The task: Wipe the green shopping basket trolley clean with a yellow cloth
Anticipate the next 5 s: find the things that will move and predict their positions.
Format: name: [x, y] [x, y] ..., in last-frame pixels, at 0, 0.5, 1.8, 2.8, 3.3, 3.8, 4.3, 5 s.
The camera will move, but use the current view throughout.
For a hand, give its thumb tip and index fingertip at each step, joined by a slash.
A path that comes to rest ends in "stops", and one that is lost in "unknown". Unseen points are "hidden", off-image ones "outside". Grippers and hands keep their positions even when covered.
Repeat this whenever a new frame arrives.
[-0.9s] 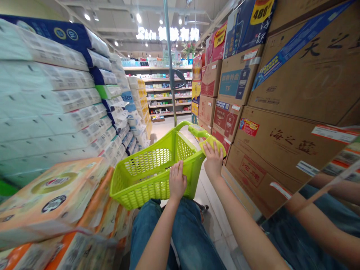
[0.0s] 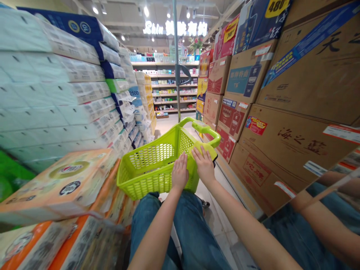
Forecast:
yellow cloth: [205, 151] [218, 141] [218, 141] [202, 153] [213, 144] [219, 140] [200, 151] [208, 149]
right hand: [200, 161]/[191, 151] [215, 148]/[208, 137] [215, 149]/[207, 139] [197, 164]/[186, 154] [208, 155]/[201, 142] [217, 149]/[208, 139] [195, 163]/[185, 154] [206, 161]/[197, 149]

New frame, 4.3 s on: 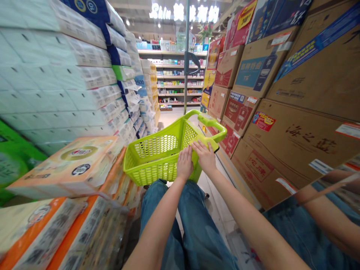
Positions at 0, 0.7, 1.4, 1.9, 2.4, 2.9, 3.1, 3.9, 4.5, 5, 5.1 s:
yellow cloth: [206, 143] [213, 141] [214, 139] [215, 140] [213, 143] [214, 142] [218, 139] [220, 137] [217, 140] [223, 134] [211, 146]
left hand: [189, 161]/[191, 147] [191, 161]/[192, 147] [197, 153]/[201, 141] [200, 152]/[204, 141] stops
right hand: [200, 154]/[190, 145] [211, 153]/[202, 141] [216, 153]/[212, 140] [212, 154]/[209, 141] [209, 154]/[209, 141] [211, 153]/[212, 139] [215, 150]/[216, 135] [214, 148]/[218, 133] [210, 151]/[213, 137] [215, 146]/[221, 130] [207, 155]/[210, 141]

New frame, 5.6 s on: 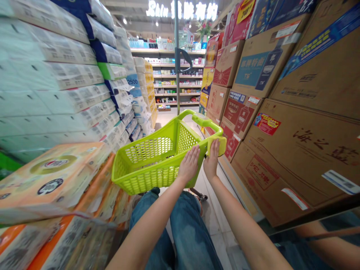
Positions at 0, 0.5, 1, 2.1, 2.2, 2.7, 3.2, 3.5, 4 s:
yellow cloth: [217, 146] [221, 141] [224, 138] [220, 140] [221, 139] [224, 135] [219, 141] [212, 148] [220, 141]
right hand: [210, 157]/[215, 140] [212, 153]/[219, 136] [215, 148]/[224, 131] [214, 149]/[220, 133] [214, 149]/[221, 132] [217, 145]/[224, 130] [215, 150]/[220, 135] [207, 157]/[210, 143] [212, 151]/[218, 136]

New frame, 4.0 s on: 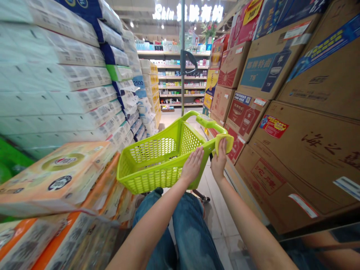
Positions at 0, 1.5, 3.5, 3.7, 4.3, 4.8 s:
green shopping basket trolley: [170, 152] [174, 156] [182, 168] [181, 169] [176, 165] [176, 165]
yellow cloth: [224, 143] [240, 141] [148, 180] [145, 180] [140, 182] [141, 245]
left hand: [197, 164]/[203, 151] [207, 154]/[206, 153] [136, 178]/[141, 169] [133, 179]/[139, 171] [137, 182]/[131, 166] [140, 246]/[105, 201]
right hand: [216, 153]/[222, 138] [226, 144]/[221, 145] unknown

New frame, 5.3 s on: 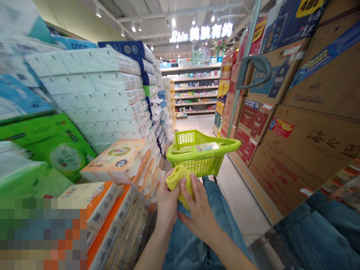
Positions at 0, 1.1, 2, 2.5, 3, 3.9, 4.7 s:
green shopping basket trolley: [198, 151] [193, 151] [190, 151] stops
yellow cloth: [182, 182] [223, 141] [211, 150] [210, 150] [203, 158] [206, 156] [208, 157]
left hand: [185, 179]/[178, 168] [189, 169]/[194, 159] [196, 176]/[194, 156] [197, 176]/[195, 156] stops
right hand: [180, 207]/[182, 183] [230, 151]/[224, 140] [219, 164]/[207, 150] [219, 165]/[209, 148] [213, 169]/[202, 154] [214, 168]/[204, 155] [215, 167]/[206, 155]

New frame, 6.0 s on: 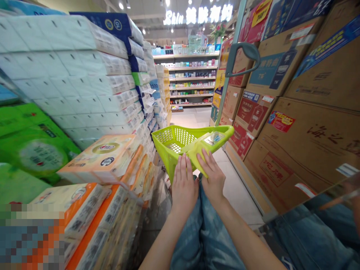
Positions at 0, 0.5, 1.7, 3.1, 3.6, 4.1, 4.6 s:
yellow cloth: [197, 156] [214, 146] [178, 152] [163, 160] [185, 154] [197, 150] [170, 163]
left hand: [195, 176]/[189, 156] [195, 176]/[188, 156] [178, 170]/[170, 153] [166, 177]/[161, 159] [172, 175]/[162, 157] [172, 173]/[161, 155] [170, 174]/[164, 157]
right hand: [207, 170]/[197, 153] [221, 159]/[213, 143] [187, 163]/[176, 152] [173, 172]/[161, 161] [195, 169]/[182, 153] [207, 165]/[197, 149] [180, 173]/[167, 164]

